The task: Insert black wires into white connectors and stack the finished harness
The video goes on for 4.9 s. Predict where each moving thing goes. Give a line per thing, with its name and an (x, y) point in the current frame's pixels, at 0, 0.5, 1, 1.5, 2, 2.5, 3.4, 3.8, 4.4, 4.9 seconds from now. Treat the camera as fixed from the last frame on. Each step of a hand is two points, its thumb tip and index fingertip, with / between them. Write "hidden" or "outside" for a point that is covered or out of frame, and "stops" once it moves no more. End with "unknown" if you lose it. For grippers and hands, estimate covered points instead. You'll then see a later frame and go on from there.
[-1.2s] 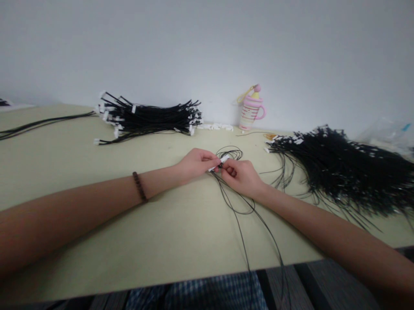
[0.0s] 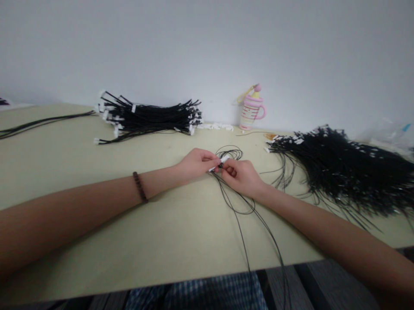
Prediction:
black wire harness with white connectors: (225, 169) (225, 169) (225, 169) (225, 169) (225, 169) (225, 169) (225, 169) (225, 168) (224, 168) (224, 152)
left hand: (223, 163)/(222, 167) (224, 162)/(223, 167) (223, 163)/(223, 167) (223, 163)/(223, 167) (223, 163)/(223, 168) (222, 163)/(222, 168) (222, 163)/(221, 170) (223, 160)/(223, 166) (223, 160)/(222, 165) (215, 134)/(215, 139)
right hand: (222, 171)/(225, 175) (222, 171)/(225, 175) (221, 171)/(224, 175) (222, 171)/(224, 175) (221, 172)/(224, 175) (221, 172)/(224, 175) (222, 173)/(224, 176) (223, 171)/(223, 173) (226, 169)/(226, 173) (231, 172)/(228, 171)

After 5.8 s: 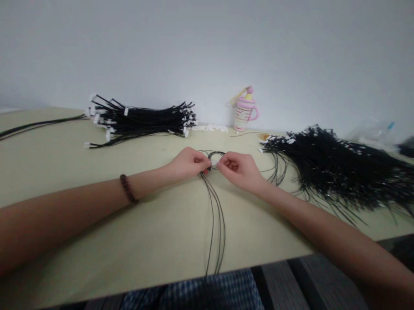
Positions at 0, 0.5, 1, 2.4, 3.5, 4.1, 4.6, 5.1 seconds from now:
left hand: (212, 165)/(210, 171) (211, 159)/(210, 165) (210, 159)/(209, 164) (208, 154)/(207, 159) stops
right hand: (219, 166)/(219, 169) (214, 180)/(214, 183) (284, 120)/(277, 118) (224, 171)/(228, 178) (278, 126)/(279, 127) (223, 164)/(223, 165) (221, 167)/(219, 169) (222, 166)/(220, 168)

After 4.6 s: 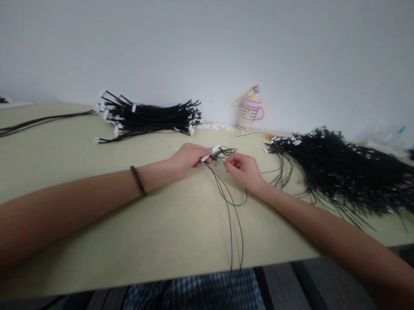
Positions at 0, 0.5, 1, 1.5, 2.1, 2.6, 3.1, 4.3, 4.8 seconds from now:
black wire harness with white connectors: (219, 161) (219, 161) (220, 161) (222, 166) (220, 155) (238, 171) (222, 160) (220, 157) (220, 157)
left hand: (215, 151)/(213, 158) (214, 151)/(213, 158) (216, 152)/(216, 158) (221, 160)/(221, 166) (215, 143)/(215, 147) (224, 167)/(222, 167) (217, 156)/(217, 163) (214, 152)/(213, 159) (213, 149)/(212, 157)
right hand: (227, 165)/(225, 167) (227, 165)/(226, 167) (226, 164)/(225, 168) (222, 169)/(223, 177) (224, 170)/(222, 172) (243, 153)/(237, 150) (219, 173)/(220, 180) (255, 136)/(254, 137) (231, 170)/(230, 175)

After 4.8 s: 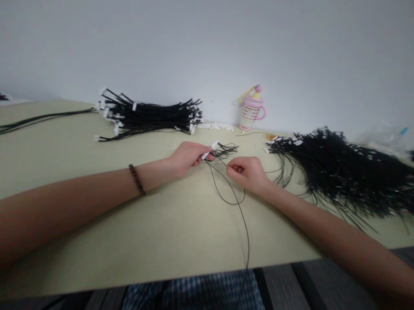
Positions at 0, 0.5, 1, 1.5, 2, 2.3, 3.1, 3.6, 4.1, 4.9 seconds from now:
black wire harness with white connectors: (221, 157) (220, 157) (220, 156) (220, 156) (225, 164) (226, 164) (229, 147) (232, 169) (220, 157) (220, 157)
left hand: (214, 148)/(212, 156) (214, 148)/(212, 156) (214, 148)/(212, 156) (214, 148)/(213, 156) (222, 159)/(223, 166) (222, 162)/(223, 170) (219, 133)/(219, 140) (225, 172)/(222, 178) (214, 154)/(211, 161) (215, 156)/(214, 162)
right hand: (232, 169)/(231, 175) (232, 168)/(230, 174) (231, 168)/(230, 174) (232, 164)/(228, 171) (225, 171)/(226, 177) (226, 170)/(224, 177) (230, 169)/(225, 168) (253, 143)/(249, 139) (218, 298)/(206, 284) (211, 220)/(205, 217)

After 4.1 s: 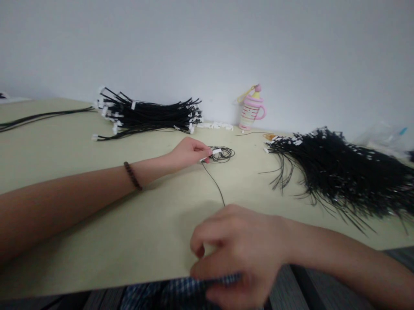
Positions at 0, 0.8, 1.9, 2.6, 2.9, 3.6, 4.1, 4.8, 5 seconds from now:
black wire harness with white connectors: (219, 156) (219, 156) (223, 156) (221, 161) (221, 161) (223, 162) (222, 161) (236, 180) (227, 169)
left hand: (213, 153)/(210, 161) (214, 155)/(213, 161) (213, 150)/(212, 155) (215, 153)/(214, 159) (215, 153)/(214, 160) (220, 158)/(218, 166) (219, 155)/(219, 160) (220, 188)/(215, 194) (216, 183)/(212, 189)
right hand: (216, 298)/(204, 284) (209, 219)/(203, 216) (254, 141)/(252, 146) (223, 168)/(224, 175) (222, 167)/(224, 175) (224, 168)/(225, 176) (219, 167)/(217, 173) (245, 149)/(240, 147) (236, 155)/(235, 159)

